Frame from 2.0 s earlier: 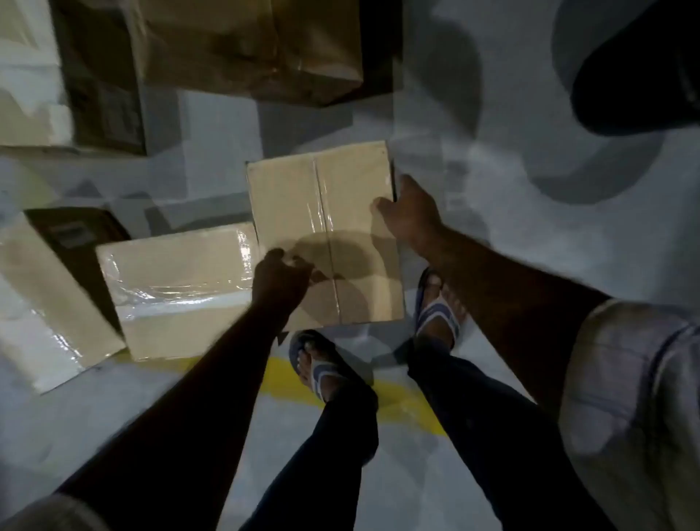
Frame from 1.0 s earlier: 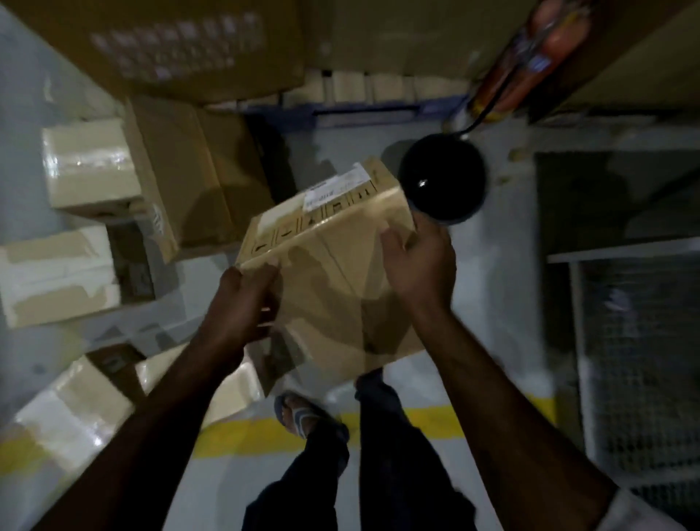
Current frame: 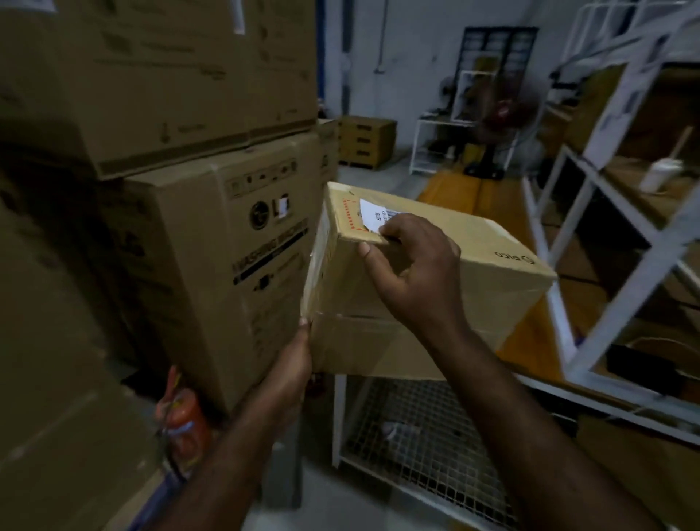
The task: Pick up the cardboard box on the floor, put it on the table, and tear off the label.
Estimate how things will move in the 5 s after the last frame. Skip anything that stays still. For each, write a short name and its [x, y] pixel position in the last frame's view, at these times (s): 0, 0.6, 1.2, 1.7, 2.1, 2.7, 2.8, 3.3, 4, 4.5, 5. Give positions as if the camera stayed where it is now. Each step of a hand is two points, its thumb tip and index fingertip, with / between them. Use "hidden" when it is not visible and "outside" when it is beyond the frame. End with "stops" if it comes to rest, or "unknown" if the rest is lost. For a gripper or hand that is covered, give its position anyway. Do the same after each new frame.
PICO cardboard box: [421, 285] [430, 269] [446, 250] [455, 240] stops
white barcode label (50-39): [378, 217] [399, 228] [417, 211] [422, 212] [424, 215] [424, 215] [425, 214] [425, 211] [425, 210] [424, 207] [424, 204]
left hand: [302, 317]/[326, 332] [393, 240]/[393, 221] [407, 221]/[408, 207] [416, 202]/[418, 198] [422, 202]/[421, 200] [426, 205]/[426, 197] [426, 205]/[428, 201] [425, 200]/[429, 192] [423, 202]/[424, 203] [417, 209]/[419, 207] [420, 208]/[423, 203]
right hand: [365, 243]/[377, 234] [394, 260]/[394, 245] [410, 236]/[407, 224] [436, 190]/[433, 194] [445, 200]/[437, 201] [437, 195]/[437, 199] [437, 193]/[438, 195] [428, 199]/[430, 200] [433, 204]/[432, 202] [432, 204]/[432, 201] [431, 201]/[429, 206]

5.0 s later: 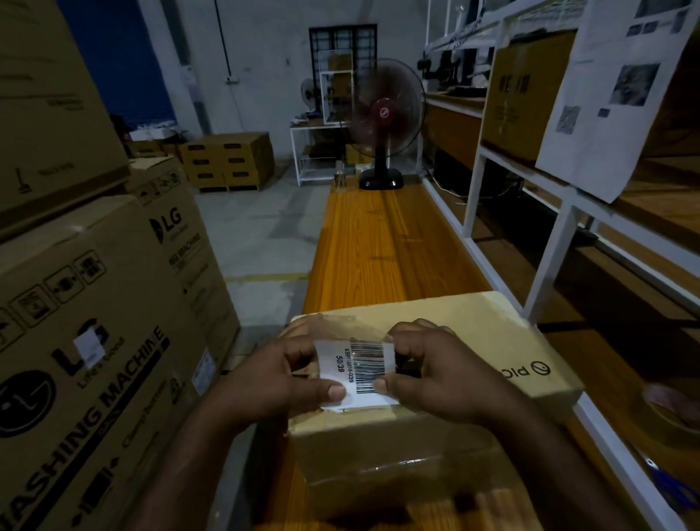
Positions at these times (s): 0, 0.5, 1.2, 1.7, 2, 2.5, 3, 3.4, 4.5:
PICO cardboard box: [431, 396] [431, 396] [431, 396] [431, 396] [431, 396] [424, 387] [422, 391] [419, 388] [422, 385]
white barcode label (50-39): [358, 372] [353, 372] [322, 253] [334, 261] [336, 263] [334, 264] [340, 266] [339, 268] [336, 259]
left hand: [352, 392]/[352, 358] [345, 392]/[353, 367] [316, 278]/[323, 285] [324, 279]/[327, 277] [327, 280]/[330, 280] [324, 280]/[328, 282] [327, 280]/[327, 282] [324, 281]/[326, 283] [327, 278]/[329, 294]
right hand: [375, 378]/[367, 364] [375, 396]/[365, 367] [367, 379]/[371, 367] [317, 332]/[336, 333] [331, 368]/[356, 366] [288, 419]/[321, 362] [284, 397]/[327, 347] [303, 446]/[336, 371] [335, 356]/[349, 364]

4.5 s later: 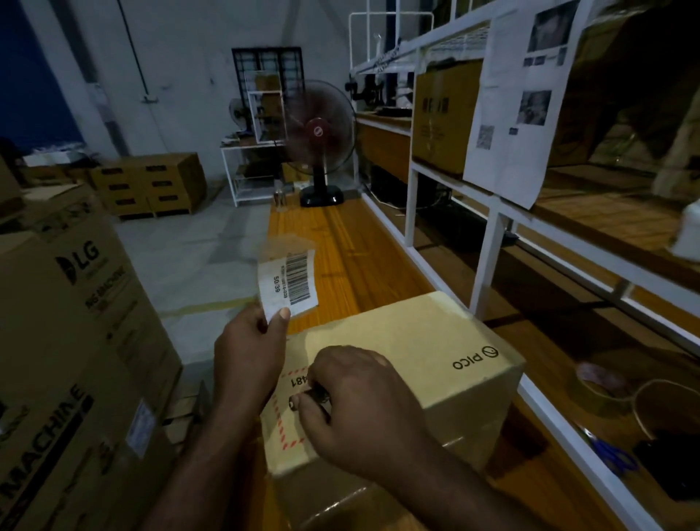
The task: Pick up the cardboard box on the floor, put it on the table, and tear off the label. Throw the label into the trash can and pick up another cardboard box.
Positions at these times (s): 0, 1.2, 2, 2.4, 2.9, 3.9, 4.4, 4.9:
PICO cardboard box: [392, 405] [401, 359] [366, 317] [364, 285] [357, 303] hidden hidden hidden
white barcode label (50-39): [288, 285] [289, 309] [293, 322] [304, 304] [161, 428] hidden outside outside
left hand: [280, 307]/[284, 323] [295, 330]/[298, 345] [293, 333]/[298, 328] [304, 314]/[307, 314] [125, 473]/[133, 484] unknown
right hand: [298, 393]/[315, 397] [398, 287]/[427, 268] [364, 333]/[364, 319] [342, 288]/[347, 283] [185, 390]/[177, 384] unknown

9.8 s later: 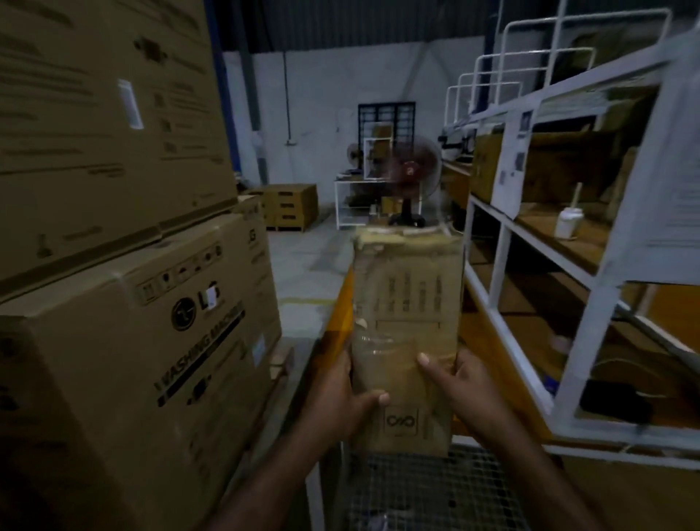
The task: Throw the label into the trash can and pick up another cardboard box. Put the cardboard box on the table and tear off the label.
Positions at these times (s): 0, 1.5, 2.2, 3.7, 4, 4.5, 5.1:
narrow taped cardboard battery box: [405, 339] [419, 285] [412, 288] stops
left hand: [395, 393]/[371, 333] [423, 252]/[427, 246] [428, 254]/[415, 257] [427, 247]/[432, 248] [423, 255]/[433, 252] [423, 255]/[434, 247] [417, 257]/[429, 240]
right hand: [418, 355]/[420, 343] [435, 250]/[434, 262] [435, 249]/[446, 259] [428, 252]/[433, 258] [430, 251]/[434, 254] [421, 250]/[432, 253] [423, 253]/[432, 252]

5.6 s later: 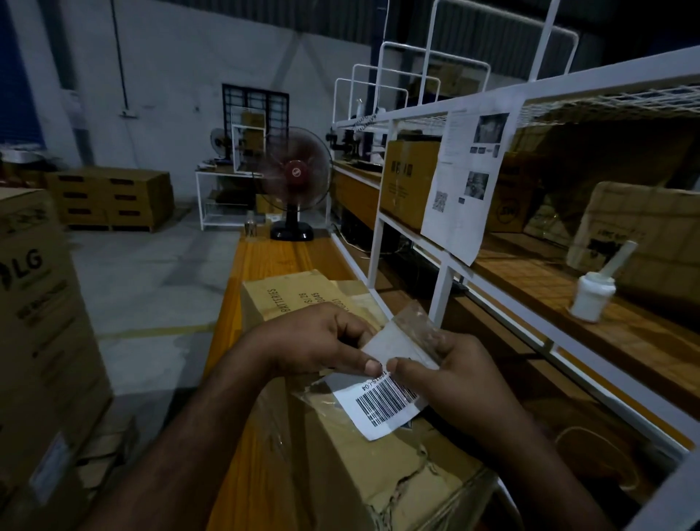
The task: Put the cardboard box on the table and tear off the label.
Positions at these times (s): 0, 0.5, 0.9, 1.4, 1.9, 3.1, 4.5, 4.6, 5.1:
white barcode label (50-4): [384, 383] [379, 383] [382, 379] [387, 372] [390, 360] [365, 274] [364, 279] [359, 274] [358, 277]
left hand: [376, 369]/[382, 365] [370, 370]/[377, 363] [352, 389]/[364, 375] [352, 383]/[362, 372] [342, 392]/[354, 380] [337, 285]/[338, 295] [337, 284]/[337, 293] [330, 284]/[332, 293] [327, 284]/[329, 293]
right hand: [390, 360]/[392, 350] [390, 364]/[386, 343] [389, 367]/[391, 343] [377, 379]/[377, 346] [390, 364]/[392, 343] [336, 375]/[352, 373] [360, 357]/[379, 353] [331, 350]/[351, 347] [321, 363]/[342, 361]

